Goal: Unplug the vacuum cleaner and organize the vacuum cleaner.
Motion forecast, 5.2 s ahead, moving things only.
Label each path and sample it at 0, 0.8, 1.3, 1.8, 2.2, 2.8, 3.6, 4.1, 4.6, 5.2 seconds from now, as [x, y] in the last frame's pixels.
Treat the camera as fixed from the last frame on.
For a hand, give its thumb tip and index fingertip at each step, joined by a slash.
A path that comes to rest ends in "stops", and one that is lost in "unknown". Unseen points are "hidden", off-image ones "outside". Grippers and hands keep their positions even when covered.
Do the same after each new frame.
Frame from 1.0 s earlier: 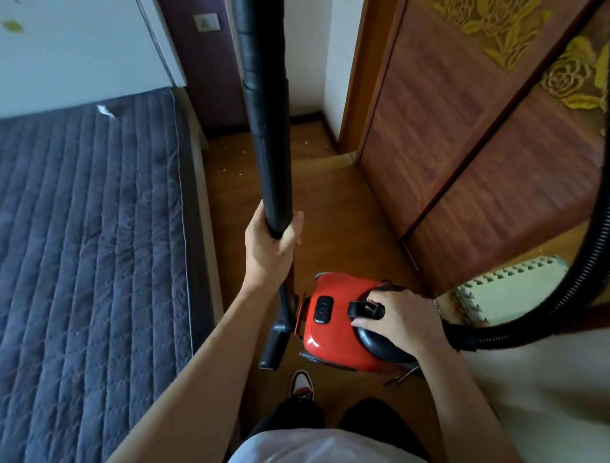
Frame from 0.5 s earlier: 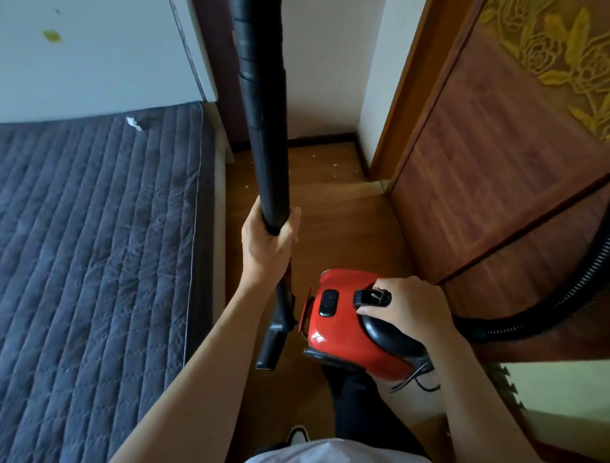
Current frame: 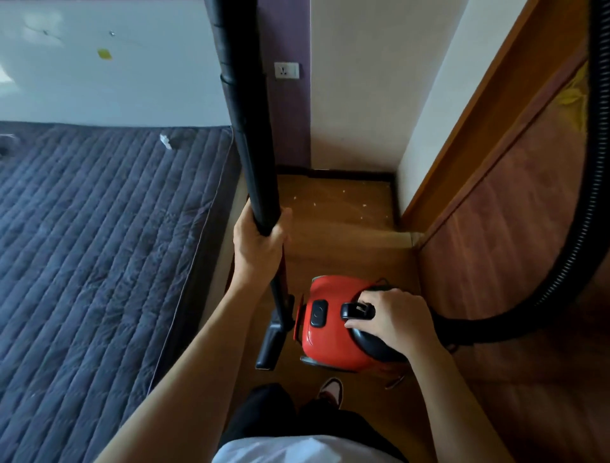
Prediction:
red canister vacuum cleaner: [345, 323] [332, 199] [315, 128] [318, 113] [323, 115] [313, 165] [314, 194] [314, 192] [316, 195] [320, 194]
black vacuum wand with floor nozzle: [262, 186] [258, 84] [255, 38] [264, 21] [274, 37] [277, 107] [282, 139] [288, 136] [293, 135] [291, 129]
left hand: [284, 210]/[274, 220] [273, 103]/[271, 105] [265, 49]/[262, 64] [275, 32]/[273, 38] [286, 44]/[282, 48] [283, 108]/[279, 108] [286, 133]/[282, 133] [293, 132]/[288, 130] [296, 133]/[294, 127] [296, 124]/[289, 118]
right hand: [341, 320]/[368, 312] [329, 192]/[349, 189] [313, 120]/[326, 119] [316, 109]/[329, 108] [320, 111]/[325, 111] [314, 165]/[316, 162] [316, 194]/[315, 190] [318, 186]/[317, 171] [318, 178]/[320, 181] [320, 183]/[318, 181]

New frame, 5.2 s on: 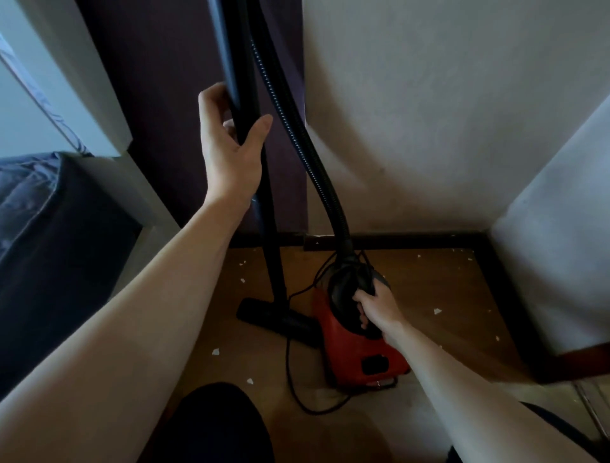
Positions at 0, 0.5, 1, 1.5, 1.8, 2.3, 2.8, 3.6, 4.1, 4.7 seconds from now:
red canister vacuum cleaner: [359, 330] [368, 333] [375, 337] [368, 339] [352, 338] [338, 333] stops
black vacuum wand with floor nozzle: [250, 138] [271, 140] [279, 150] [326, 147] [330, 145] [321, 159] [320, 163] [318, 166] stops
left hand: [268, 120]/[239, 97] [290, 126]/[273, 109] [292, 156]/[280, 126] [340, 140]/[320, 109] [342, 139]/[328, 109] [338, 161]/[317, 143] [336, 168]/[322, 153] [333, 165]/[316, 155] [325, 173]/[321, 161] [333, 167]/[316, 160]
right hand: [355, 295]/[349, 288] [360, 281]/[357, 282] [370, 280]/[365, 282] [361, 282]/[356, 284] [345, 281]/[340, 281] [331, 282]/[329, 282] [330, 281]/[328, 281] [330, 280]/[326, 286] stops

